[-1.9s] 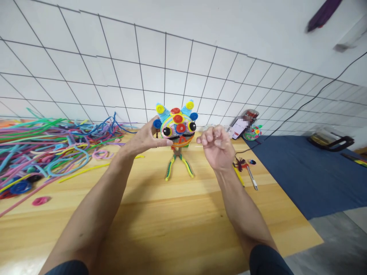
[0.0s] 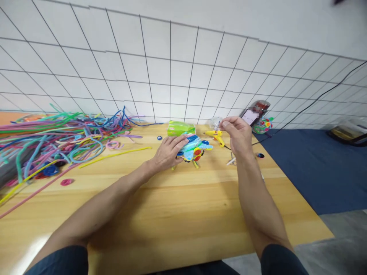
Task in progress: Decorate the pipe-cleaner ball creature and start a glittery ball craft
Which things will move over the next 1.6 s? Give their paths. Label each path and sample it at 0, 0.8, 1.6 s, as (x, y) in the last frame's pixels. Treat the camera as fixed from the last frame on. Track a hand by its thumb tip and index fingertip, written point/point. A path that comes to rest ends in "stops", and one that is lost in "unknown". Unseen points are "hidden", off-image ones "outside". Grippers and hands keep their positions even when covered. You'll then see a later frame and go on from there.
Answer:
multicolored pipe-cleaner ball creature: (193, 148) (186, 156) (186, 157)
left hand: (182, 155)/(188, 141) (178, 166)/(183, 148) (178, 166)/(183, 148)
right hand: (221, 123)/(222, 123) (203, 150)/(197, 154) (202, 152)/(196, 152)

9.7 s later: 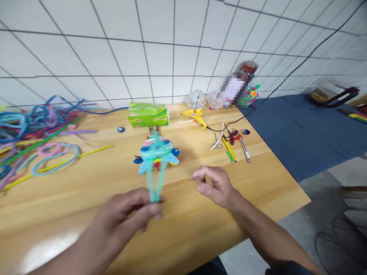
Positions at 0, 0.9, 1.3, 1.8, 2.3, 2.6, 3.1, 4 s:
teal pipe-cleaner loop: (156, 170) (188, 188) (189, 188) (182, 184) (142, 172) (126, 163) (119, 142) (112, 100)
yellow hot glue gun: (195, 115) (195, 115) (195, 115) (195, 115) (195, 115) (195, 115) (195, 115) (197, 105)
left hand: (164, 210)/(161, 220) (185, 215)/(180, 217) (173, 207)/(179, 209) (163, 208)/(158, 218) (159, 199)/(159, 173) (158, 186)/(157, 175) (157, 161)/(153, 163) (142, 119)/(134, 125)
right hand: (192, 187)/(191, 182) (193, 173)/(192, 174) (196, 166)/(200, 166) (198, 168)/(203, 165) (176, 170)/(179, 168) (167, 173)/(174, 167) (180, 157)/(180, 154) (196, 112)/(197, 111)

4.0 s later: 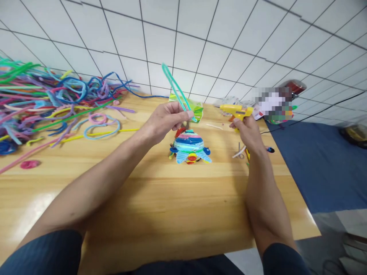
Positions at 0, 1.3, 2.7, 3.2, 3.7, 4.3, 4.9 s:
teal pipe-cleaner loop: (178, 92) (170, 100) (161, 84) (189, 97) (209, 111) (240, 137) (233, 150)
yellow hot glue gun: (237, 112) (241, 116) (238, 118) (229, 121) (227, 121) (223, 122) (223, 122)
left hand: (197, 115)/(186, 118) (197, 102)/(189, 114) (200, 105)/(184, 113) (203, 133)/(196, 135) (197, 144)/(187, 148) (195, 145)/(196, 143) (183, 165)/(197, 139)
right hand: (233, 119)/(233, 117) (226, 123)/(227, 126) (233, 121)/(235, 121) (227, 126)/(237, 118) (189, 137)/(197, 134) (198, 143)/(205, 142) (203, 149)/(203, 149)

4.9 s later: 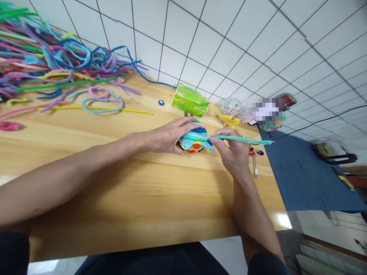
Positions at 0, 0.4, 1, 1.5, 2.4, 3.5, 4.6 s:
teal pipe-cleaner loop: (240, 140) (240, 129) (238, 128) (235, 131) (233, 132) (233, 129) (232, 133)
left hand: (185, 153)/(204, 129) (193, 146)/(204, 127) (193, 147)/(202, 127) (192, 147)/(202, 128) (193, 147)/(202, 128) (193, 147)/(202, 128) (192, 141)/(204, 127)
right hand: (210, 137)/(210, 137) (212, 129)/(212, 129) (208, 127)/(211, 130) (207, 131)/(206, 131) (206, 131)/(204, 131) (206, 130)/(204, 132) (205, 131)/(206, 127)

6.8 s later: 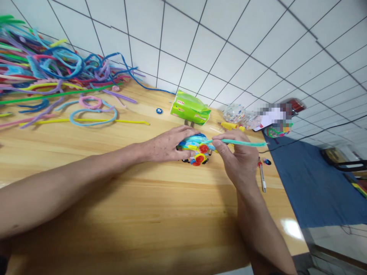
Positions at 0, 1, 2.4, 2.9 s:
teal pipe-cleaner loop: (237, 143) (235, 151) stops
right hand: (214, 140)/(211, 141) (210, 144)/(205, 144) stops

